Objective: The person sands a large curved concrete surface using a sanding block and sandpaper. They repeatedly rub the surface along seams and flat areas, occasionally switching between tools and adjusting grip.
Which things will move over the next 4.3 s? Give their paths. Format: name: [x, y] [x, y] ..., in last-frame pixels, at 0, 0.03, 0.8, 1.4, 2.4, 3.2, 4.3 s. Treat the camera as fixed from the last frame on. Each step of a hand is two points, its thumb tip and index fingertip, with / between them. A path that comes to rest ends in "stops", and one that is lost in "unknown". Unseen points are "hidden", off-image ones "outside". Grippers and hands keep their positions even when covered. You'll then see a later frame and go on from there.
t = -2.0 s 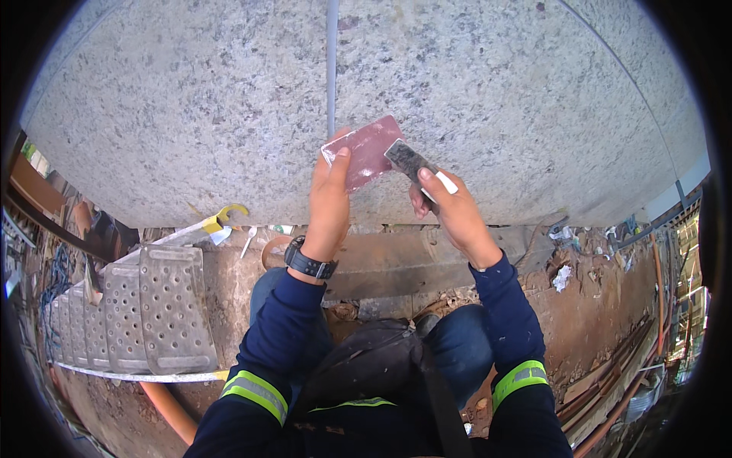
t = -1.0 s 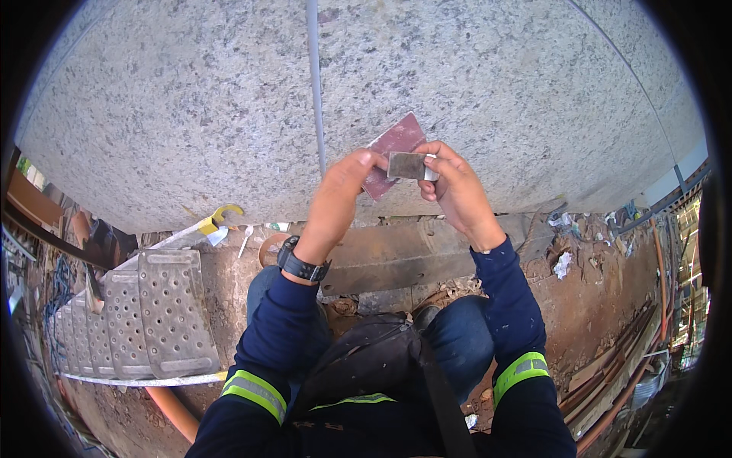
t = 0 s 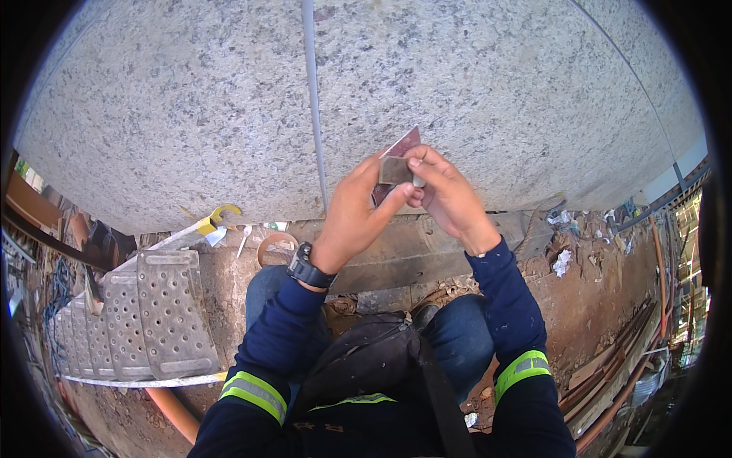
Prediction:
reddish-brown sandpaper: [398, 152] [397, 151] [395, 163] [389, 166] [382, 158] [372, 156] [372, 153]
small metal scraper blade with a white end: [400, 171] [396, 172] [405, 174] [406, 158] [422, 151] [375, 3] [379, 18]
left hand: [405, 181]/[403, 167] [402, 181]/[400, 166] [390, 189]/[392, 165] [387, 170]/[386, 175] [381, 170]/[374, 137] [372, 159]/[376, 142] [373, 157]/[376, 141]
right hand: [414, 158]/[409, 164] [411, 160]/[407, 166] [391, 185]/[398, 187] [413, 176]/[412, 144] [412, 156]/[413, 136] outside [379, 25]/[384, 15]

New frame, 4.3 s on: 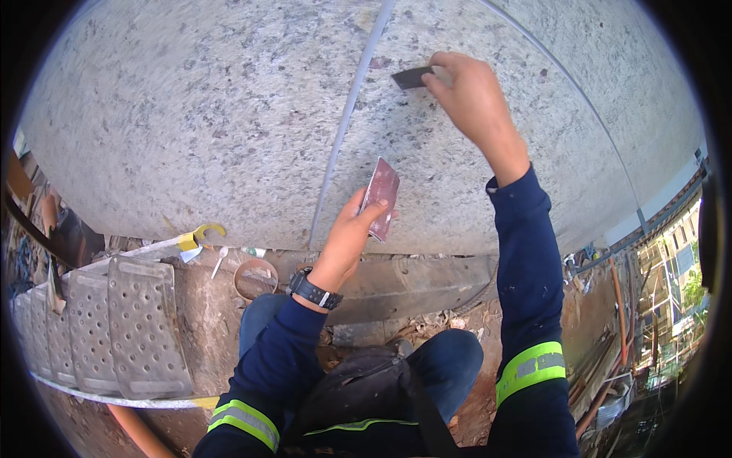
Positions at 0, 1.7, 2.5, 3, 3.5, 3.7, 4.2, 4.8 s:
small metal scraper blade with a white end: [416, 77] [403, 109] [392, 112] [403, 94] [416, 85] [414, 86] [412, 89] [395, 119]
right hand: [415, 84]/[420, 75] [404, 113]/[406, 110] [403, 108]/[407, 100] [410, 94]/[417, 84] [423, 85]/[430, 74] [418, 89]/[424, 77] [413, 93]/[420, 86] [390, 132]/[392, 106]

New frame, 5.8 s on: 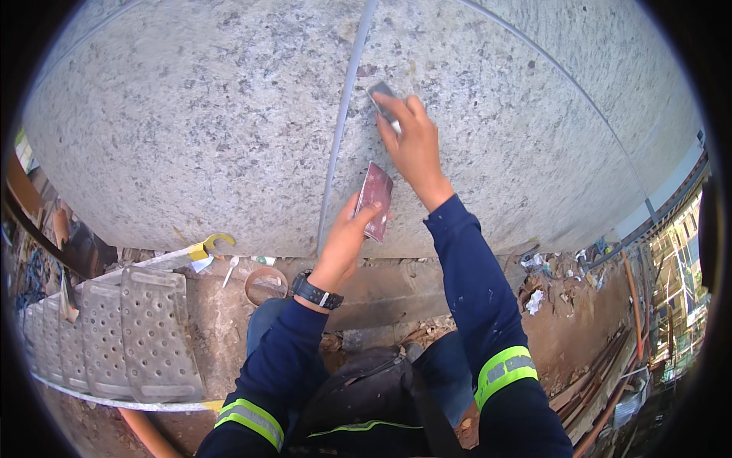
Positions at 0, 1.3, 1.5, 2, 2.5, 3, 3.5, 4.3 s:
small metal scraper blade with a white end: [385, 104] [412, 35] [410, 30] [403, 17] [399, 30] [433, 34] [424, 28] [425, 30]
right hand: [380, 121]/[378, 99] [400, 38]/[406, 19] [399, 40]/[403, 21] [390, 26]/[396, 10] [383, 37]/[390, 22] [429, 50]/[419, 29] [422, 45]/[412, 25] [418, 45]/[411, 25]

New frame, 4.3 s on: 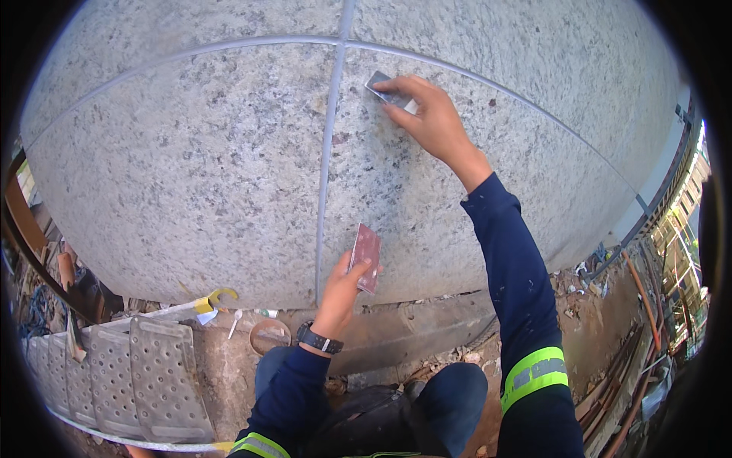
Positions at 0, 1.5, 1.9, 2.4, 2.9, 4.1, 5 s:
reddish-brown sandpaper: [365, 256] [349, 257] [343, 269] [320, 271] [334, 274] [328, 267] [340, 278]
small metal scraper blade with a white end: [389, 92] [371, 116] [385, 262] [339, 289] [360, 288] [342, 304] [351, 288]
left hand: [365, 262]/[367, 248] [340, 267]/[342, 249] [344, 282]/[345, 265] [299, 268]/[321, 253] [303, 265]/[333, 251] [304, 258]/[327, 250] [313, 262]/[336, 256]
right hand: [384, 107]/[376, 88] [356, 101]/[356, 81] [391, 269]/[375, 251] [349, 307]/[333, 278] [363, 311]/[347, 284] [358, 317]/[350, 280] [355, 304]/[351, 273]

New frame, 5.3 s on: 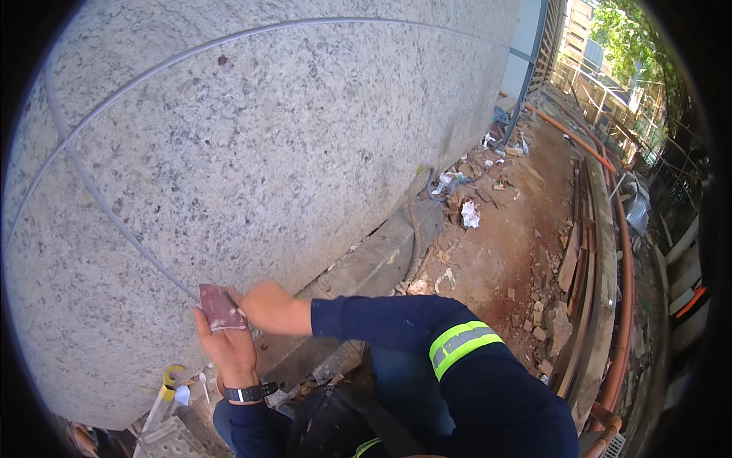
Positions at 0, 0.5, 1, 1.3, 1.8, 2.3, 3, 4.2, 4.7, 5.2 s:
reddish-brown sandpaper: [222, 307] [219, 307] [219, 309] [215, 311] [222, 310] [221, 310] [220, 305] [202, 307] stops
small metal scraper blade with a white end: [237, 307] [233, 304] [233, 305] [229, 315] hidden hidden [240, 296] [229, 322] [218, 330] [216, 325]
left hand: [191, 310]/[205, 292] [189, 310]/[203, 292] [187, 311]/[203, 291] [186, 311]/[202, 292] [189, 309]/[208, 290] [190, 310]/[209, 290] [188, 310]/[203, 285] [179, 311]/[194, 286] [172, 316]/[188, 290] [173, 315]/[190, 291]
right hand: [246, 318]/[225, 291] [242, 317]/[223, 291] [239, 317]/[223, 291] [240, 320]/[223, 294] [239, 315]/[229, 292] [241, 316]/[224, 290] [252, 304]/[224, 283] [248, 312]/[217, 292] [237, 320]/[209, 299] [233, 319]/[214, 293]

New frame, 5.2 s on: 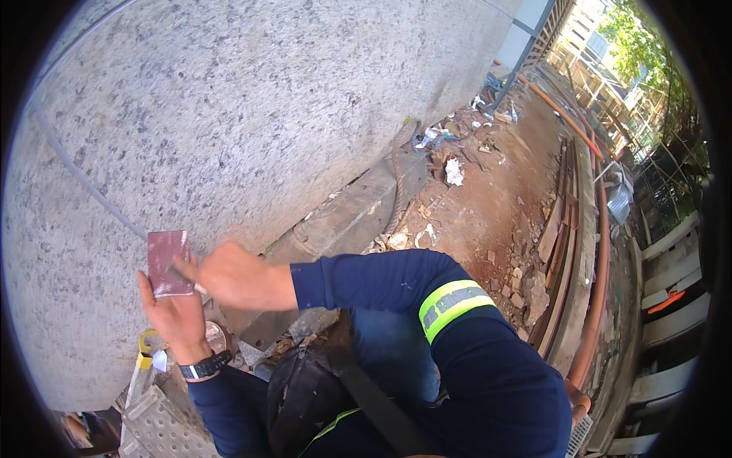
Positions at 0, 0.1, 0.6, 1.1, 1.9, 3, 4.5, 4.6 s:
reddish-brown sandpaper: [169, 262] [169, 262] [170, 262] [179, 258] [179, 257] [164, 254] [208, 247] [208, 234]
small metal scraper blade with a white end: [188, 281] [191, 265] [189, 262] [200, 252] [200, 253] [188, 216] [226, 204] [223, 211]
left hand: [142, 273]/[160, 244] [140, 273]/[158, 245] [140, 273]/[158, 242] [148, 267]/[166, 237] [146, 267]/[163, 235] [143, 264]/[140, 239] [199, 241]/[208, 249] [211, 243]/[214, 248]
right hand: [206, 272]/[186, 244] [204, 275]/[184, 246] [208, 274]/[177, 247] [219, 264]/[185, 242] [217, 260]/[185, 238] [183, 215]/[187, 235] [221, 197]/[221, 203] [217, 202]/[218, 207]

